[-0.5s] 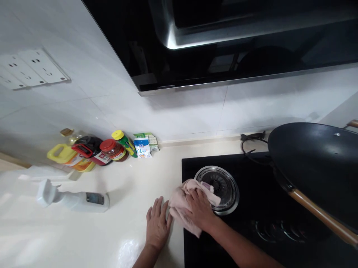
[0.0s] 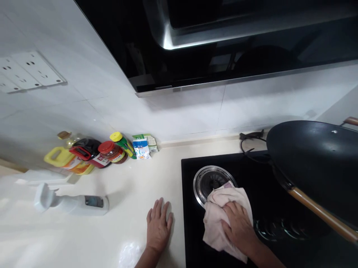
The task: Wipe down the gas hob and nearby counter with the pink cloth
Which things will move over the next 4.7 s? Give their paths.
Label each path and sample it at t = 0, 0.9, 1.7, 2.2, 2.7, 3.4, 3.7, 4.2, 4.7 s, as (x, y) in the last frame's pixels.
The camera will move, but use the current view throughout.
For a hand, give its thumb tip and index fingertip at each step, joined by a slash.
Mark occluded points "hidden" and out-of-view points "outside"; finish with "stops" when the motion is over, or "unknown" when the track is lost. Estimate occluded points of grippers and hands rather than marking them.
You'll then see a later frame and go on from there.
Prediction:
pink cloth: (227, 219) (236, 177) (209, 167) (200, 174) (197, 184) (244, 187) (243, 214) (192, 203) (185, 191)
right hand: (225, 220)/(220, 211) (228, 172)/(227, 169) (199, 169)/(200, 162) (193, 183)/(191, 177) (197, 196)/(190, 189) (235, 185)/(234, 179) (235, 212)/(232, 204) (184, 204)/(184, 192) (172, 205)/(174, 191)

